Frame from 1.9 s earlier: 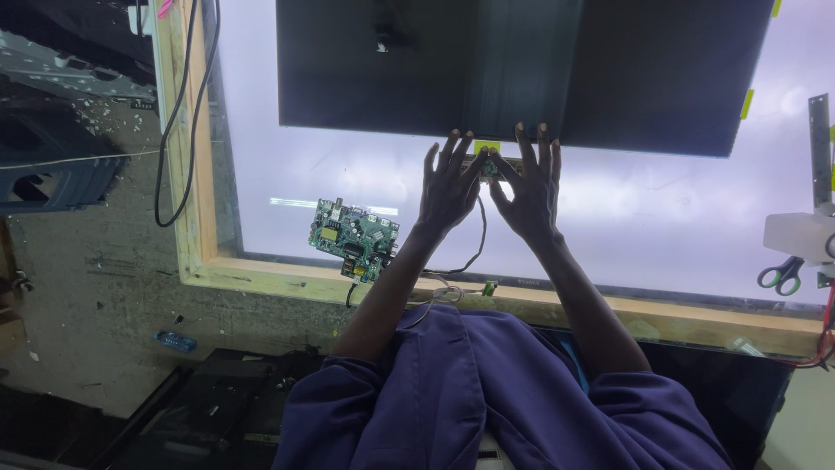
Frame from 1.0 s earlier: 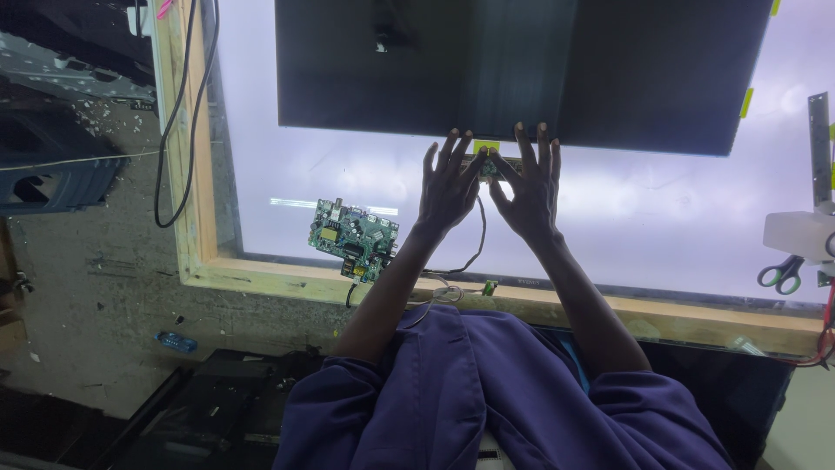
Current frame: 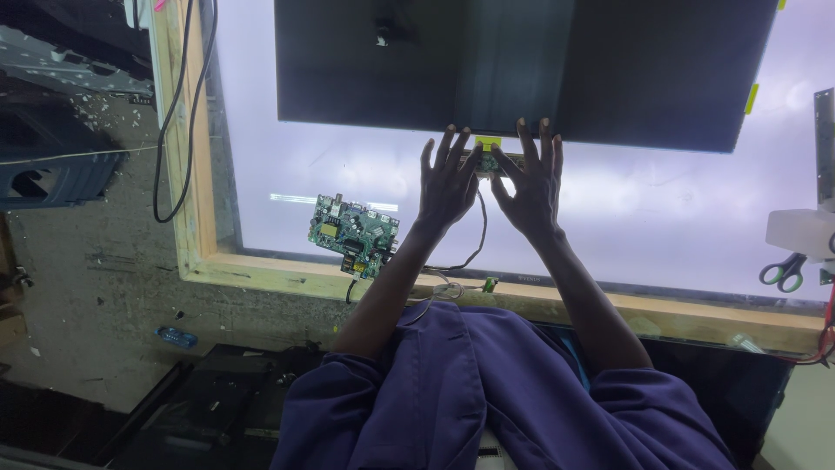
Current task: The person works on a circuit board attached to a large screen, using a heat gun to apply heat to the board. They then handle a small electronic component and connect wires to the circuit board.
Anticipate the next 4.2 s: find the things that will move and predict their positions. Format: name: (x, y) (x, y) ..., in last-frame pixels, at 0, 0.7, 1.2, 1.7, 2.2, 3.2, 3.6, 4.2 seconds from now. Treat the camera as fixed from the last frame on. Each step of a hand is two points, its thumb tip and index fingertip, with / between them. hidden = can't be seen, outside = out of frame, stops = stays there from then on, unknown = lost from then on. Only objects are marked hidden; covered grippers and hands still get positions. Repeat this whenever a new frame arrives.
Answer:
right hand: (494, 172)/(489, 148) (507, 167)/(514, 137) (507, 166)/(513, 142) (507, 166)/(514, 141) (508, 166)/(514, 140) (506, 167)/(509, 145) (506, 168)/(507, 147) (498, 172)/(492, 156)

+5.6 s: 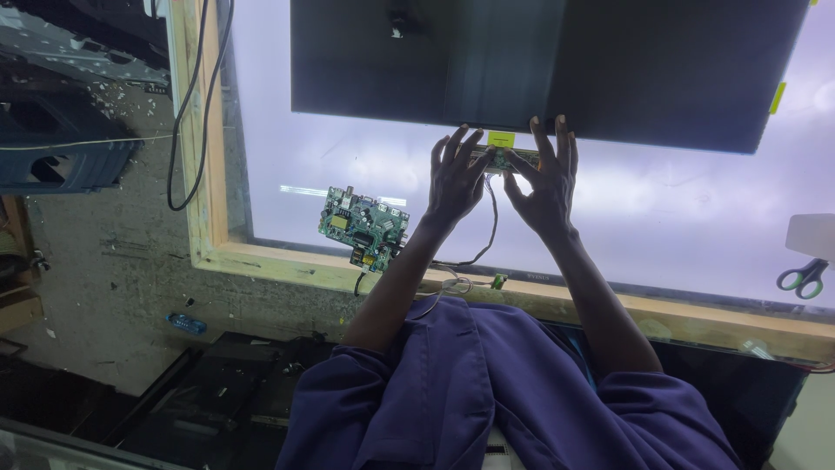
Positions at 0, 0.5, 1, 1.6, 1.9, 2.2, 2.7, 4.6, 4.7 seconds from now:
right hand: (506, 172)/(501, 153) (506, 171)/(502, 154) (508, 172)/(503, 154) (508, 170)/(503, 154) (508, 170)/(505, 154) (509, 172)/(505, 154) (522, 165)/(530, 145) outside outside

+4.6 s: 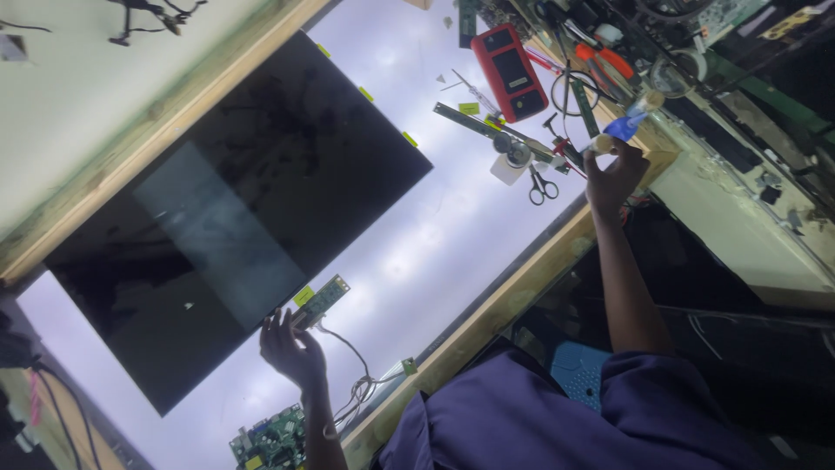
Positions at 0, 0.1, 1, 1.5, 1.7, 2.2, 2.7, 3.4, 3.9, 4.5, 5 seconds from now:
small blue toothpick container with cream cap: (601, 145) (606, 143) (399, 400) (401, 381) (397, 376) (403, 373) (405, 369) (471, 273) (579, 196) (557, 218) (535, 238)
thin wooden toothpick: hidden hidden hidden hidden hidden hidden (356, 412) (371, 399) (383, 401) (340, 451) outside
left hand: (292, 329)/(288, 309) (290, 330)/(286, 310) (367, 359)/(391, 359) (380, 367)/(389, 362) (374, 377)/(373, 364) (379, 394)/(373, 392) (353, 416)/(349, 410) (356, 411)/(351, 411) (373, 410)/(370, 410) (341, 457)/(335, 455) outside
right hand: (592, 151)/(616, 140) (591, 146)/(623, 139) (396, 416)/(385, 390) (393, 398)/(385, 376) (398, 384)/(390, 366) (409, 385)/(393, 362) (411, 385)/(396, 359) (468, 286)/(471, 262) (568, 208)/(592, 201) (368, 450)/(350, 420) (312, 424)/(287, 415)

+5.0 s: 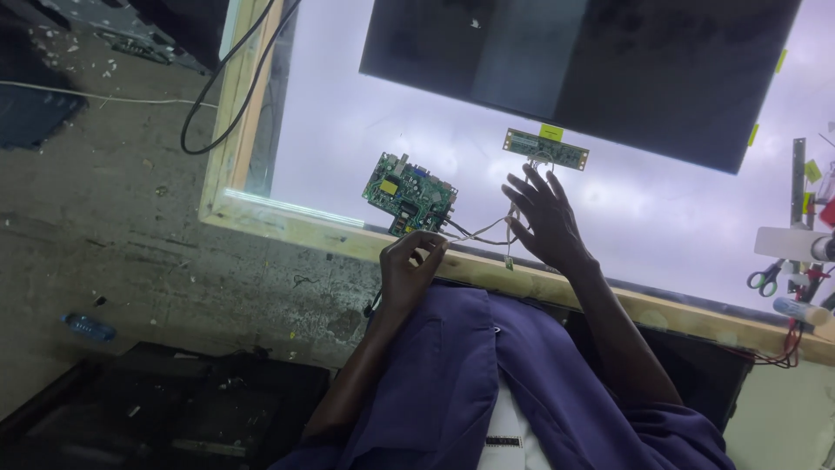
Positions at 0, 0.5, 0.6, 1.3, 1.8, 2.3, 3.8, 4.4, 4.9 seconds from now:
thin wooden toothpick: (455, 240) (463, 211) (462, 205) (413, 152) (505, 121) (532, 181) (541, 140) (535, 133) (536, 131)
tiny green sensor board with white wire: (509, 262) (457, 254) (456, 246) stops
left hand: (447, 242)/(446, 241) (444, 214)/(443, 214) (444, 210)/(443, 210) (395, 161)/(399, 170) outside outside outside (501, 8)/(501, 2) (511, 33)/(515, 35)
right hand: (508, 219)/(503, 192) (521, 252)/(522, 243) (518, 257)/(520, 250) (420, 175)/(412, 162) (488, 126)/(482, 125) (521, 186)/(518, 184) (534, 150)/(534, 166) (530, 143)/(528, 155) (530, 142)/(526, 153)

